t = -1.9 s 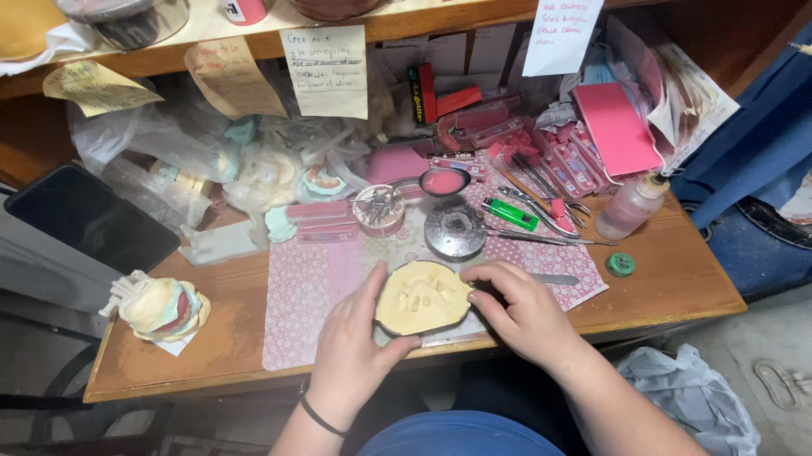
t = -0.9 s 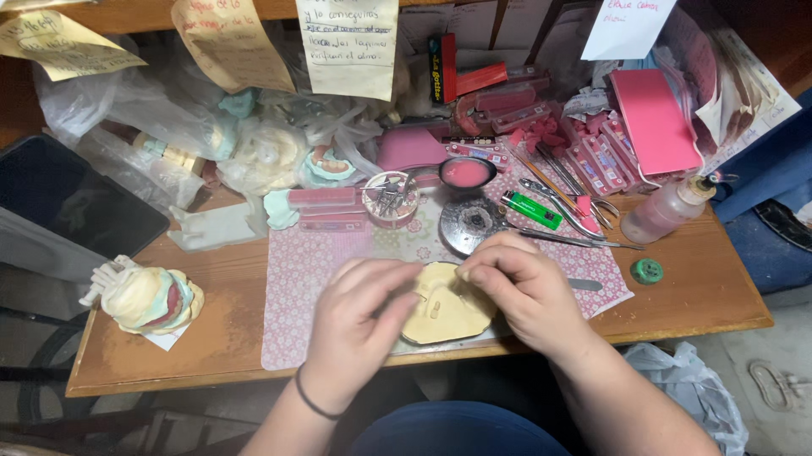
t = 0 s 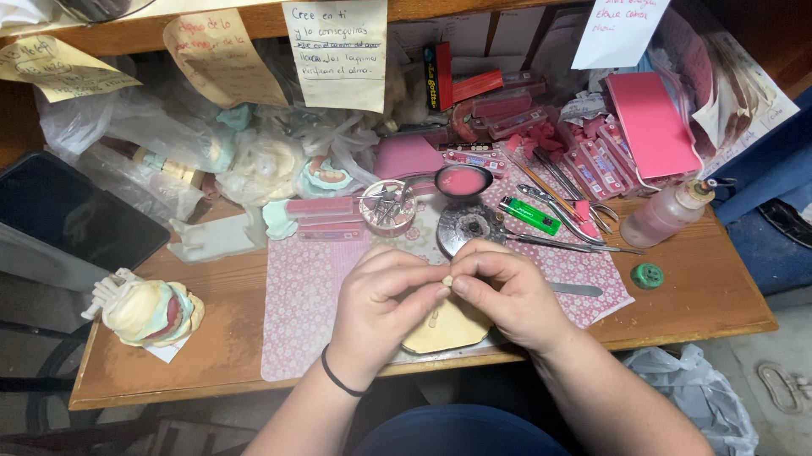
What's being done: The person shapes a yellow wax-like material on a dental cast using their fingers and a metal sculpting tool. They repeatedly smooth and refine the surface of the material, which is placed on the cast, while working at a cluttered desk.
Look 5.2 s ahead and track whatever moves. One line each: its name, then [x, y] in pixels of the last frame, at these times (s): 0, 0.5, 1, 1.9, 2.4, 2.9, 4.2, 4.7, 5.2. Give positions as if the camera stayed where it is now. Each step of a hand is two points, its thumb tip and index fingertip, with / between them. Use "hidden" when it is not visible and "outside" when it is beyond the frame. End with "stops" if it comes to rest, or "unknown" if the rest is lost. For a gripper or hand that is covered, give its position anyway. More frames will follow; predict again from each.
left hand: [446, 286]/[447, 271] [448, 287]/[452, 274] [436, 291]/[440, 284] [416, 319]/[418, 315] [415, 317]/[417, 316] [415, 313]/[412, 306] [414, 307]/[414, 313] [410, 315]/[410, 310] [411, 320]/[415, 297]
right hand: [454, 279]/[449, 288] [451, 281]/[448, 285] [441, 287]/[441, 283] [469, 280]/[461, 274] [471, 277]/[463, 272] stops

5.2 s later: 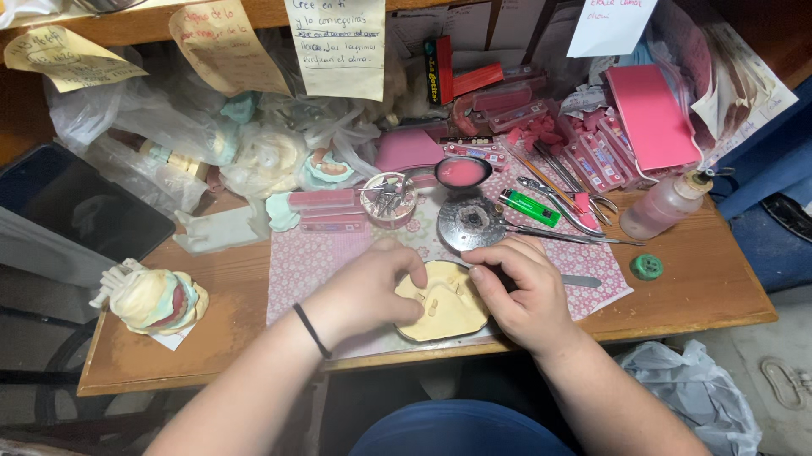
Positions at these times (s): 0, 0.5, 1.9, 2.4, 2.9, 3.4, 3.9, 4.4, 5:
small artificial tooth: [433, 307] [433, 307] [433, 307] [433, 307] [432, 306] [445, 292] [459, 277] stops
left hand: [413, 310]/[418, 288] [419, 299]/[415, 273] [415, 300]/[410, 312] [397, 281]/[402, 286] [395, 283]/[403, 290] [456, 281]/[460, 273] [460, 282]/[463, 269] [461, 280]/[464, 269] [457, 277]/[458, 266]
right hand: [473, 267]/[465, 258] [469, 268]/[463, 261] [475, 270]/[467, 263] [467, 274]/[460, 269] [437, 303]/[433, 300] [460, 277]/[452, 264] [462, 275]/[464, 269] stops

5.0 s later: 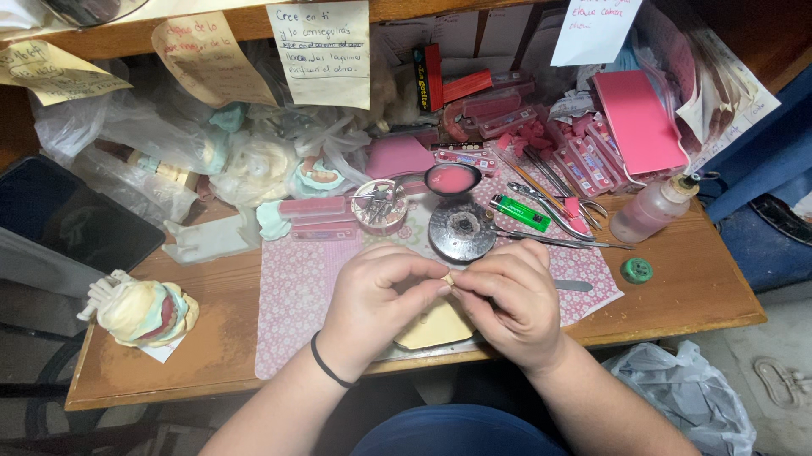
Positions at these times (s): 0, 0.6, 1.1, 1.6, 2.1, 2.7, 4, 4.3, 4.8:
left hand: [447, 283]/[447, 271] [453, 282]/[453, 279] [455, 302]/[467, 304] [465, 294]/[469, 290] [475, 294]/[466, 303] [467, 279]/[456, 283] [440, 282]/[443, 267] [438, 282]/[440, 267] [439, 287]/[438, 273]
right hand: [453, 283]/[451, 278] [471, 281]/[457, 279] [513, 263]/[500, 254] [512, 259]/[502, 254] [514, 259]/[503, 254] [517, 258]/[510, 252] [446, 281]/[447, 284] stops

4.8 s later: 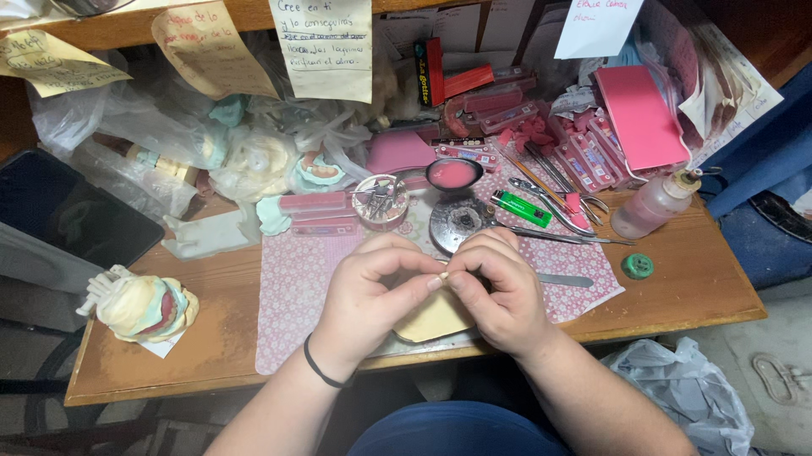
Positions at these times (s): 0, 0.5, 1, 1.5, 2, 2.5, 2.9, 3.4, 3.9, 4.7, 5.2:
plastic torch bottle with pink liquid: [655, 205] [655, 205] [655, 205] [655, 205] [655, 205] [655, 205] [655, 205] [655, 205] [619, 228] [611, 231] [679, 210]
left hand: [441, 281]/[440, 268] [439, 284]/[440, 277] [409, 310]/[410, 310] [400, 309]/[410, 312] [423, 350]/[411, 312] [411, 352]/[411, 311] [403, 369]/[378, 279] [398, 355]/[402, 248] [414, 353]/[399, 246] [412, 352]/[393, 246] [406, 346]/[388, 241]
right hand: [449, 272]/[450, 281] [446, 273]/[449, 280] [462, 266]/[459, 266] [464, 264]/[461, 264] [469, 269]/[467, 269] [477, 269]/[477, 269] [513, 261]/[511, 259] [556, 286]/[542, 290] [591, 241]/[637, 204] [597, 241]/[624, 203] [667, 225]/[686, 190]

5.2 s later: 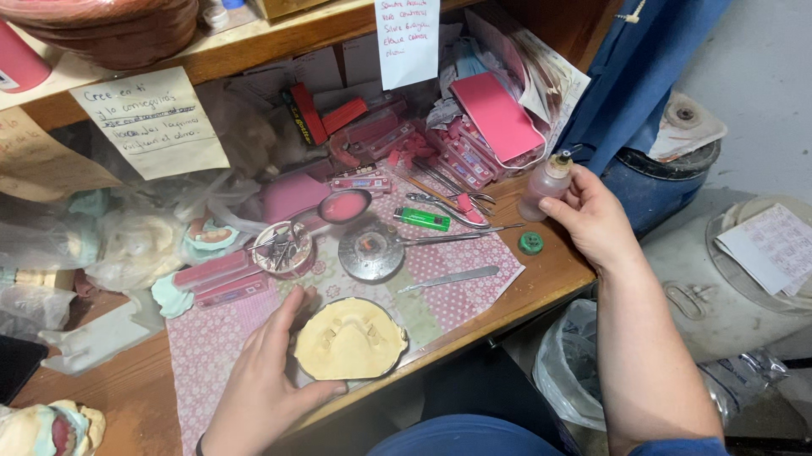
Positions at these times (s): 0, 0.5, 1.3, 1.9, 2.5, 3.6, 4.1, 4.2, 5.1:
yellow dental cast in metal flask: [349, 339] [350, 340] [342, 350] [339, 363] [340, 419] [314, 314] [313, 310] [314, 310] [319, 315]
left hand: [343, 388]/[298, 290] [346, 386]/[297, 286] [370, 445]/[295, 379] [395, 438]/[305, 380] [390, 451]/[285, 409] [343, 366]/[260, 284] [345, 356]/[272, 287] stops
right hand: [542, 203]/[548, 169] [466, 302]/[464, 285] [384, 393]/[389, 375] [336, 341]/[316, 301] [390, 374]/[368, 366] [453, 178]/[445, 175] [450, 188]/[446, 178] [454, 181]/[446, 179] [443, 150]/[419, 146]

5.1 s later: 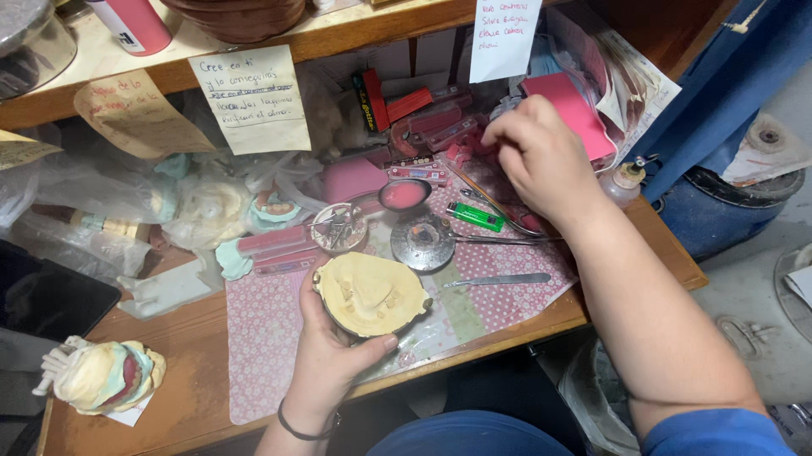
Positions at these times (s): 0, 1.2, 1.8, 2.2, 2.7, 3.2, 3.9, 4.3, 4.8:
right hand: [511, 147]/[487, 141] [485, 233]/[469, 232] [493, 237]/[474, 233] [484, 240]/[475, 236] [499, 231]/[478, 234] [494, 238]/[480, 235] stops

